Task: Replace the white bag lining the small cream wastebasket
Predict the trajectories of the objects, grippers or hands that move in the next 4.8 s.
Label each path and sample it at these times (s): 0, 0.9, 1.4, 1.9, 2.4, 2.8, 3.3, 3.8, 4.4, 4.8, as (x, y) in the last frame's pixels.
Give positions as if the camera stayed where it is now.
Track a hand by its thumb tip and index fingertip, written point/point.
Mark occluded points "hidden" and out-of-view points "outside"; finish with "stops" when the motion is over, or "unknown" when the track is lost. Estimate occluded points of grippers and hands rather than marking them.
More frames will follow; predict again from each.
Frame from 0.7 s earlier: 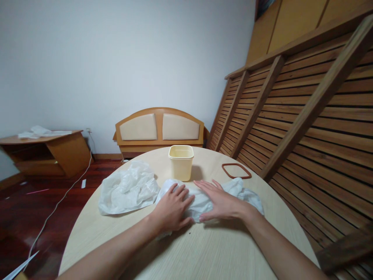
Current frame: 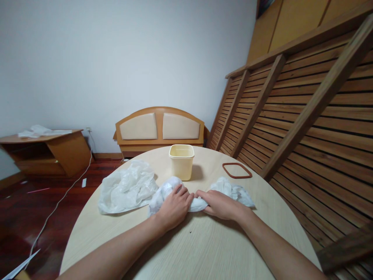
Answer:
white plastic bag (used liner): (197, 202) (176, 201) (172, 196) (169, 196) (168, 202) (168, 198) (166, 197) (166, 197) (167, 196) (172, 195)
left hand: (189, 204)/(194, 198) (201, 207)/(202, 203) (194, 188)/(192, 204) (198, 197)/(197, 205) (189, 184)/(188, 194) (188, 183)/(190, 179) (190, 203)/(195, 192) (190, 194)/(192, 198) (191, 194)/(191, 197) (189, 189)/(189, 192)
right hand: (204, 208)/(195, 203) (211, 208)/(211, 204) (210, 191)/(207, 186) (206, 191)/(198, 188) (206, 187)/(196, 175) (195, 193)/(191, 192) (200, 198)/(192, 197) (197, 200)/(189, 189) (195, 192)/(192, 188) (194, 188)/(199, 170)

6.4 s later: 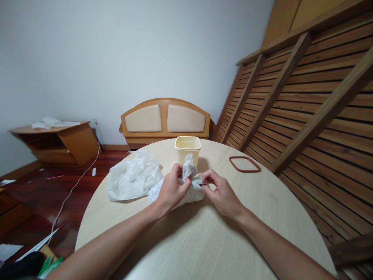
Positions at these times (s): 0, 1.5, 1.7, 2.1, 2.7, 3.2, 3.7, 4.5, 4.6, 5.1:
left hand: (189, 178)/(187, 174) (192, 190)/(198, 182) (198, 189)/(198, 183) (194, 188)/(196, 180) (193, 189)/(200, 180) (194, 187)/(198, 179) (198, 189)/(206, 187) (195, 187)/(198, 185) (195, 185)/(198, 185) (197, 186)/(198, 177)
right hand: (203, 184)/(201, 183) (202, 181)/(197, 176) (201, 181)/(201, 177) (200, 182)/(196, 180) (202, 185)/(204, 194) (200, 182)/(198, 186) (203, 184)/(198, 189) (203, 182)/(206, 176) (203, 180)/(204, 179) (199, 185)/(197, 182)

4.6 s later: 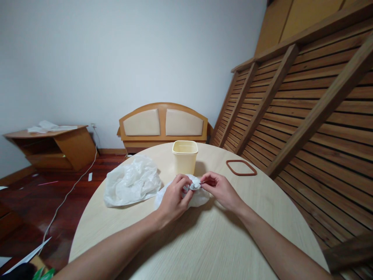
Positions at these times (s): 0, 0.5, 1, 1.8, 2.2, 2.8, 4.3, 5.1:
white plastic bag (used liner): (180, 191) (178, 192) (178, 192) (181, 193) (192, 192) (200, 204) (258, 196) (253, 183)
left hand: (191, 189)/(194, 188) (194, 190)/(194, 181) (195, 192)/(195, 183) (192, 197)/(194, 193) (197, 201)/(198, 192) (202, 212)/(203, 187) (192, 206)/(193, 192) (159, 169)/(154, 163)
right hand: (199, 184)/(200, 182) (195, 189)/(193, 186) (200, 188)/(193, 178) (202, 198)/(194, 194) (211, 193)/(201, 191) (216, 197)/(216, 191) (241, 185)/(241, 179) (236, 171)/(238, 163)

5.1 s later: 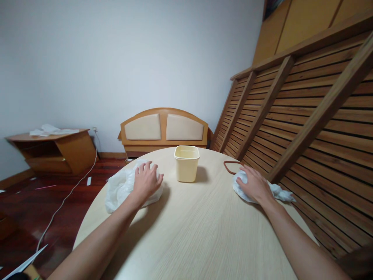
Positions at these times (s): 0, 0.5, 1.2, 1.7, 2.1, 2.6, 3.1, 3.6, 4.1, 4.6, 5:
white plastic bag (fresh liner): (132, 187) (142, 193) (181, 212) (182, 208) (189, 205) (186, 198) (198, 192) (192, 186) (198, 182) (201, 195) (195, 198)
left hand: (162, 174)/(157, 169) (172, 189)/(167, 187) (184, 191)/(186, 182) (172, 186)/(171, 177) (207, 222)/(201, 194) (186, 190)/(188, 190) (187, 186)/(180, 164) (178, 175)/(179, 173) (170, 165)/(169, 165) (176, 176)/(175, 163) (188, 191)/(193, 180)
right hand: (239, 177)/(240, 169) (220, 188)/(218, 181) (209, 191)/(202, 188) (208, 215)/(198, 206) (209, 197)/(205, 196) (205, 195)/(204, 191) (213, 181)/(212, 180) (218, 180)/(218, 170) (230, 170)/(231, 167) (229, 170)/(226, 170) (208, 193)/(202, 193)

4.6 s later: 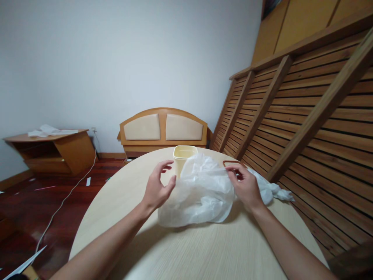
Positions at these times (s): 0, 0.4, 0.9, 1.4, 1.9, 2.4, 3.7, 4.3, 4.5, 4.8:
white plastic bag (fresh liner): (199, 194) (194, 198) (189, 195) (202, 187) (198, 182) (200, 184) (199, 187) (204, 215) (205, 215) (205, 220)
left hand: (175, 176)/(174, 163) (187, 190)/(192, 180) (170, 173)/(172, 172) (160, 168)/(166, 165) (154, 169)/(157, 164) (160, 169)/(161, 166) (153, 166)/(156, 167) (175, 198)/(177, 190) (171, 222)/(184, 194) (184, 197)/(182, 189)
right hand: (228, 170)/(225, 169) (207, 192)/(201, 193) (218, 194)/(205, 179) (238, 166)/(236, 164) (233, 171)/(233, 164) (232, 171)/(232, 167) (236, 179)/(233, 178) (214, 195)/(210, 184) (211, 195)/(209, 175) (212, 182)/(214, 185)

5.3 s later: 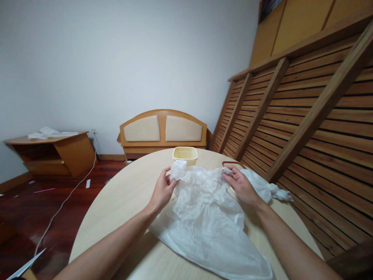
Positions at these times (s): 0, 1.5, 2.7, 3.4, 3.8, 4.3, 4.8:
white plastic bag (fresh liner): (205, 218) (211, 212) (207, 234) (208, 220) (198, 212) (193, 213) (189, 206)
left hand: (180, 179)/(175, 168) (162, 164)/(157, 165) (197, 223)/(197, 181) (187, 248)/(193, 189) (172, 210)/(180, 179) (179, 210)/(185, 194) (174, 189)/(176, 188)
right hand: (222, 173)/(221, 170) (241, 164)/(242, 164) (216, 199)/(207, 190) (224, 176)/(226, 181) (228, 177)/(227, 176) (221, 190)/(223, 193) (212, 205)/(207, 179)

